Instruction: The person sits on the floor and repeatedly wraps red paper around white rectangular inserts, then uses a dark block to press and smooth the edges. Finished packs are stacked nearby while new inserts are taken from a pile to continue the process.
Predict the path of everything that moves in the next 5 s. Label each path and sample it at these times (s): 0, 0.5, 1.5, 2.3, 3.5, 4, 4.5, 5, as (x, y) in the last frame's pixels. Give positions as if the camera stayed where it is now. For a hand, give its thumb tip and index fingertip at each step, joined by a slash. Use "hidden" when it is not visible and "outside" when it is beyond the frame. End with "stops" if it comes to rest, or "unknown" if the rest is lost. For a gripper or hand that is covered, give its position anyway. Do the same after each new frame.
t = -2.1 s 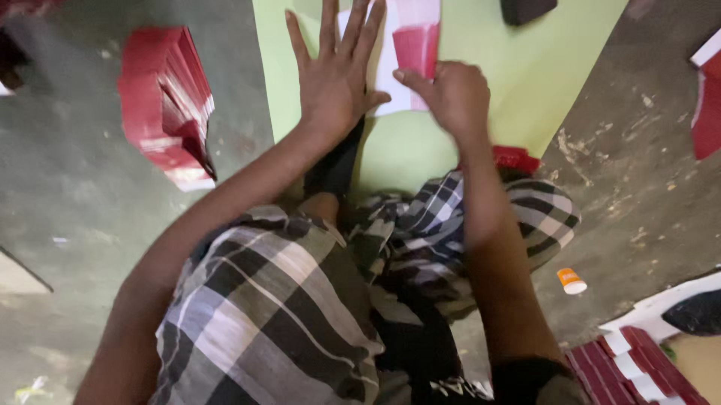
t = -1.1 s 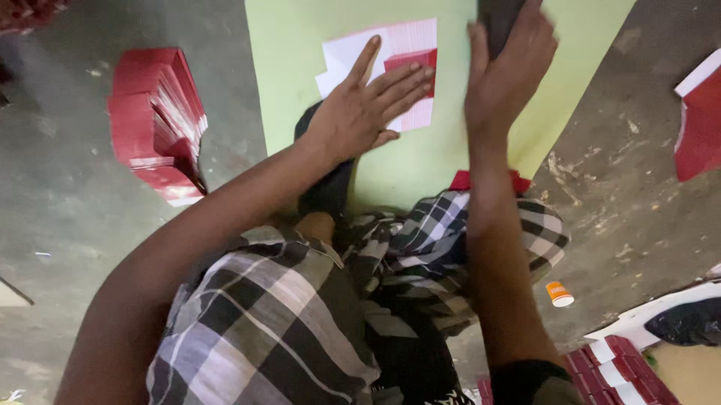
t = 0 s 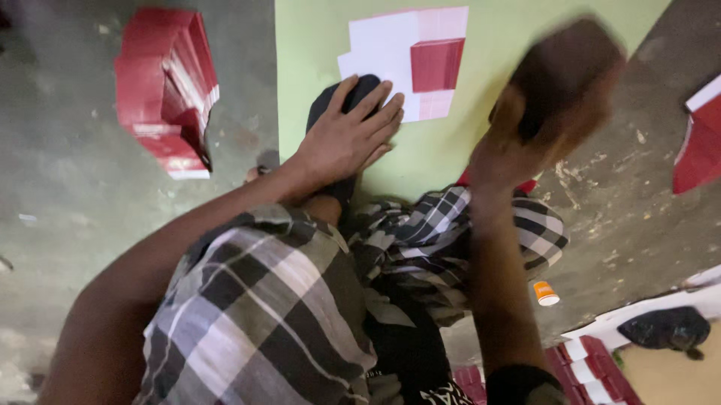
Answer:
stack of red and white die-cut paper blanks: (406, 63) (426, 88) (423, 91) (452, 103) (430, 113) (425, 127) (389, 161) (379, 160)
dark rectangular block: (560, 77) (567, 65) (585, 37) stops
left hand: (391, 141)/(399, 111) (445, 159)/(439, 93) (452, 103)/(445, 103) (407, 113)/(417, 92) (407, 122)/(414, 88) (408, 130)/(420, 105) (360, 151)/(345, 146) (343, 174)/(371, 153)
right hand: (499, 69)/(568, 50) (560, 4)/outside (460, 109)/(466, 88) (461, 137)/(479, 107) (436, 129)/(461, 103) (443, 130)/(459, 120) (429, 182)/(473, 140) (394, 207)/(410, 170)

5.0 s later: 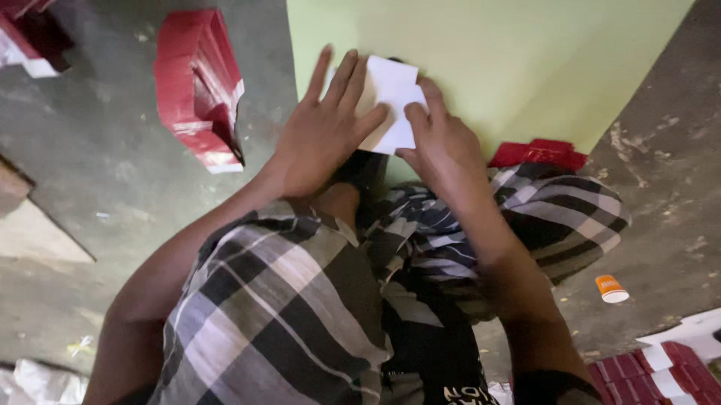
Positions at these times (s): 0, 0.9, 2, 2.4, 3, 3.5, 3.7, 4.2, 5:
stack of red and white die-cut paper blanks: (379, 106) (371, 110) (460, 35) (458, 31) (419, 34) (403, 34) (388, 40) (370, 41) (419, 27)
left hand: (345, 125)/(368, 99) (356, 104)/(339, 85) (409, 30)/(407, 19) (410, 28)/(407, 21) (392, 53)/(380, 23) (369, 52)/(352, 16) (366, 63)/(378, 56) (350, 62)/(364, 70) (446, 45)/(429, 58)
right hand: (401, 156)/(411, 112) (395, 150)/(401, 109) (513, 49)/(504, 44) (519, 49)/(507, 48) (466, 34)/(467, 41) (426, 64)/(436, 76) (393, 71)/(394, 78) (376, 81)/(373, 41) (459, 63)/(470, 19)

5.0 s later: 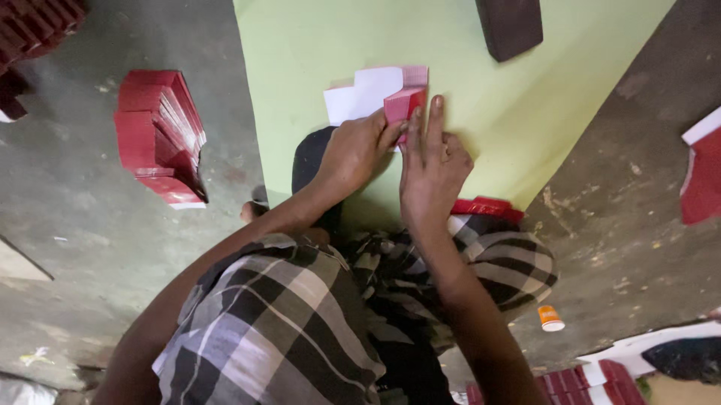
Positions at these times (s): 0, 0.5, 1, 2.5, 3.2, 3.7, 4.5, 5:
left hand: (403, 123)/(390, 127) (397, 126)/(386, 130) (404, 121)/(377, 138) (410, 116)/(383, 125) (419, 112)/(394, 123) (414, 121)/(394, 139) (385, 154)/(393, 59) (373, 149)/(380, 59)
right hand: (415, 135)/(422, 106) (421, 138)/(418, 101) (632, 142)/(634, 121) (549, 104)/(511, 104) (496, 95)/(465, 101) (594, 57)/(531, 59) (410, 127)/(422, 133) (403, 128)/(416, 137)

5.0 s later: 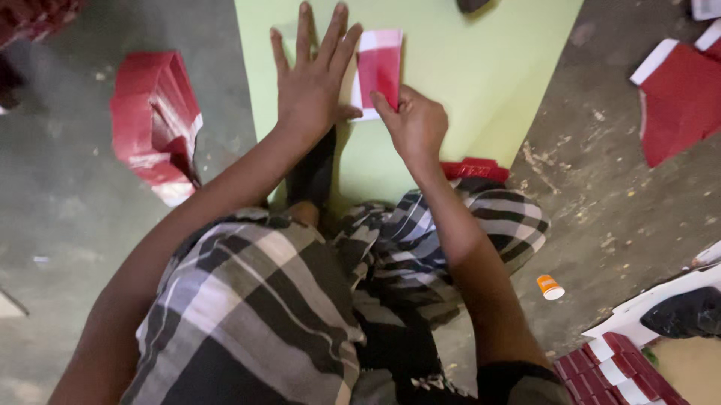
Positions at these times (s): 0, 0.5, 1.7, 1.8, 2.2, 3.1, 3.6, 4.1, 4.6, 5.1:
stack of red and white die-cut paper blanks: (365, 73) (365, 75) (373, 76) (371, 78) (373, 79) (379, 71) (384, 75) stops
dark rectangular block: (473, 6) (473, 6) (473, 6) (473, 6) (473, 6) (433, 48) (440, 62) (437, 64) (417, 75) (497, 42)
left hand: (354, 120)/(354, 29) (362, 131)/(398, 80) (366, 142)/(407, 89) (363, 145)/(406, 90) (376, 148)/(405, 94) (377, 120)/(390, 98) (375, 124)/(390, 98) (375, 130)/(385, 108) (375, 136)/(378, 114) (338, 73)/(350, 63)
right hand: (379, 94)/(391, 104) (401, 130)/(418, 124) (462, 38)/(454, 42) (543, 27)/(539, 14) outside (422, 51)/(454, 11) (429, 63)/(456, 25) (422, 59)/(437, 34) (408, 79)/(423, 39) (481, 52)/(525, 16)

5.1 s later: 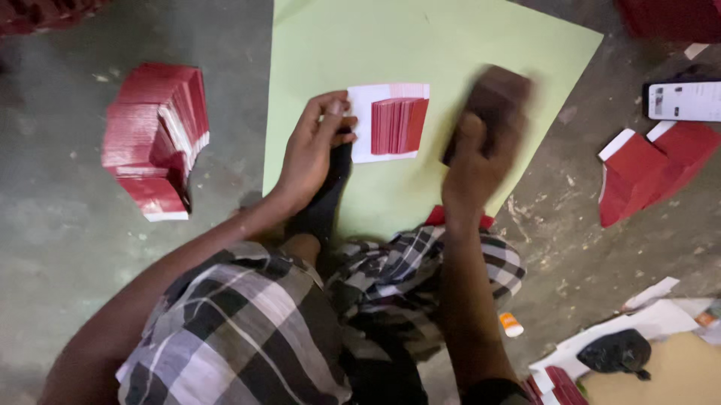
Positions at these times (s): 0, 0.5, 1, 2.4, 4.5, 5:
stack of red and white die-cut paper blanks: (381, 121) (367, 120) (385, 138) (370, 134) hidden hidden
dark rectangular block: (488, 115) (451, 67) (414, 20) stops
left hand: (334, 112)/(344, 102) (369, 120)/(366, 146) (383, 131)/(393, 156) (349, 141)/(362, 112) unknown
right hand: (471, 118)/(510, 94) (391, 37)/(408, 24) (405, 142)/(407, 127) (378, 157)/(410, 121) unknown

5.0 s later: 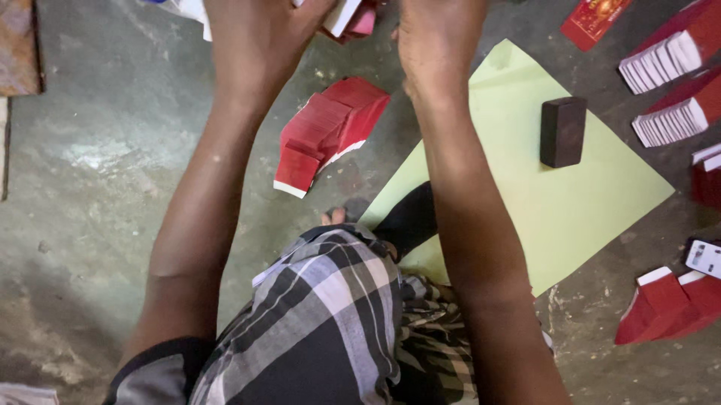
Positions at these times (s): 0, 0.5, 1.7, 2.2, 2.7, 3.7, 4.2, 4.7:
thick bundle of red paper blanks with white tabs: hidden hidden hidden hidden hidden (504, 191) (525, 224) (527, 245)

